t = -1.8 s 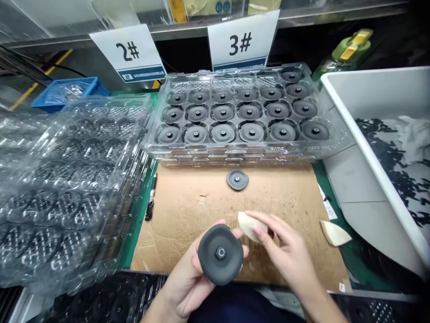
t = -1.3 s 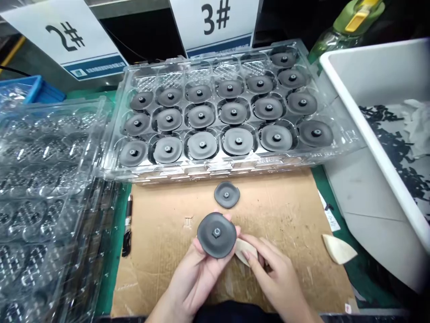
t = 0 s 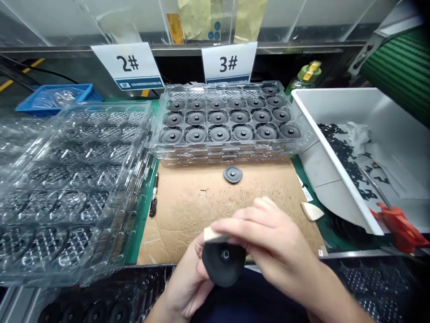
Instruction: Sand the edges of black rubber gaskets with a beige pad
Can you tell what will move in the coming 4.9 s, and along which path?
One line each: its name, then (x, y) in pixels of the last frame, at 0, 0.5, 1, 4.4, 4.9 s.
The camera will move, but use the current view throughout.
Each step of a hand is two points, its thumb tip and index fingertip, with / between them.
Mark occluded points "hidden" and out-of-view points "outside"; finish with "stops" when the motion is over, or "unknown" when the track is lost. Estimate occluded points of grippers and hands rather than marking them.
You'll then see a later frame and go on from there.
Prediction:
beige wedge-shaped sanding pad: (216, 235) (222, 211) (218, 213) stops
black rubber gasket: (224, 257) (213, 275) (231, 279) (251, 89) (251, 89)
left hand: (216, 257)/(229, 233) (186, 284)/(218, 248) (235, 314)/(189, 253) (206, 219)/(201, 212) (198, 218)/(198, 208)
right hand: (229, 248)/(204, 245) (229, 207)/(222, 197) (261, 248)/(256, 229) (326, 146)/(327, 141) (308, 171)/(299, 137)

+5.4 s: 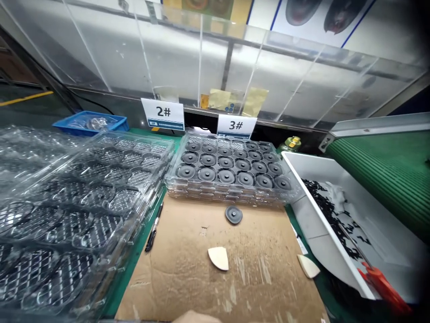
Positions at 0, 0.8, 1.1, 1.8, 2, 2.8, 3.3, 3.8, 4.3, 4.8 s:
beige wedge-shaped sanding pad: (219, 257) (216, 257) (217, 253) (221, 285) outside (250, 284) (244, 286) stops
black rubber gasket: (248, 234) (159, 280) (164, 284) (216, 298) (237, 303) outside outside outside outside outside

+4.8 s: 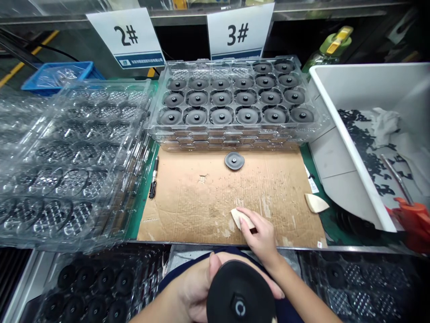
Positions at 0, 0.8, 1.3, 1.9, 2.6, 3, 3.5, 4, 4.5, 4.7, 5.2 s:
beige wedge-shaped sanding pad: (241, 219) (241, 219) (241, 220) (254, 212) (230, 230) (203, 246) (249, 217) (214, 238) (168, 274) (228, 211) (178, 259)
black rubber gasket: (241, 301) (239, 296) (239, 296) (215, 220) (219, 251) (220, 265) (222, 263) (211, 251) (202, 241) (199, 237) (199, 236)
left hand: (213, 253)/(278, 300) (218, 246)/(277, 291) (218, 247)/(278, 294) (207, 231)/(210, 204) (210, 263)/(212, 218) (209, 265)/(224, 227) (198, 267)/(225, 229) unknown
right hand: (243, 221)/(238, 211) (243, 220)/(237, 210) (243, 221)/(237, 210) (252, 219)/(245, 202) (245, 265)/(222, 250) (238, 255)/(211, 250) (253, 235)/(239, 222) (218, 273)/(195, 262) (216, 261)/(189, 262) (235, 214)/(223, 208) (202, 275)/(178, 254)

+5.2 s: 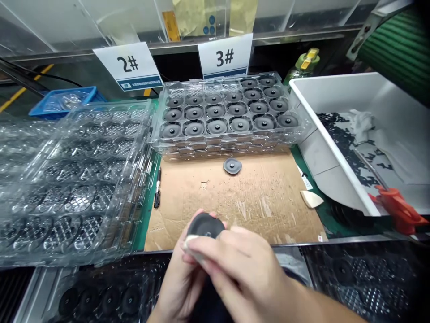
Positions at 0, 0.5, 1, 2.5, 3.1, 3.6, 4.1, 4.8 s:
beige wedge-shaped sanding pad: (193, 248) (223, 232) (228, 232) (192, 252) (209, 234) (224, 199) (228, 208) (230, 209)
black rubber gasket: (206, 235) (209, 250) (203, 254) (202, 238) (209, 244) (214, 250) (201, 246) (192, 275)
left hand: (198, 240)/(199, 213) (194, 255)/(201, 222) (182, 257)/(199, 225) (198, 245)/(198, 215) unknown
right hand: (214, 260)/(192, 243) (232, 253)/(212, 242) (240, 228)/(228, 221) (215, 281)/(187, 264) (230, 247)/(206, 237) (231, 201)/(215, 195) (239, 216)/(226, 212) (203, 287)/(207, 280)

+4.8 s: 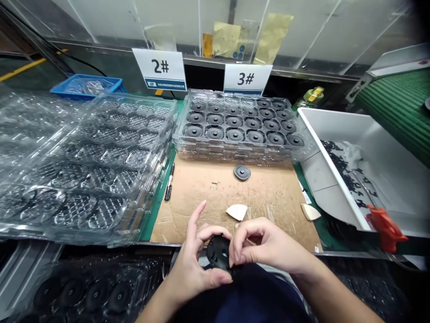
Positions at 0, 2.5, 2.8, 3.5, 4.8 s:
black rubber gasket: hidden outside (335, 165) (207, 234) (208, 238)
right hand: (234, 264)/(236, 259) outside (330, 181)/(327, 139) (208, 264)/(216, 210) (208, 262)/(210, 217)

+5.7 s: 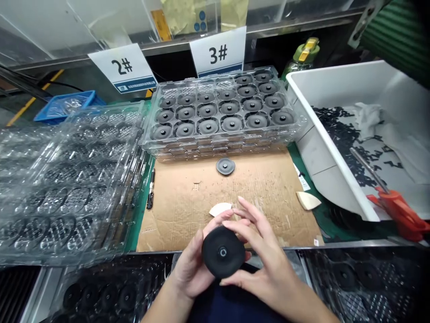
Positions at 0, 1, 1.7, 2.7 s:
beige wedge-shaped sanding pad: (221, 210) (214, 210) (131, 233) (193, 251)
black rubber gasket: (223, 252) (172, 229) hidden (214, 273)
left hand: (202, 225)/(228, 213) (156, 236)/(170, 216) (158, 246)/(167, 223) (209, 257)/(222, 250)
right hand: (224, 279)/(225, 227) (215, 216)/(209, 209) (151, 263)/(137, 244) (219, 244)/(203, 239)

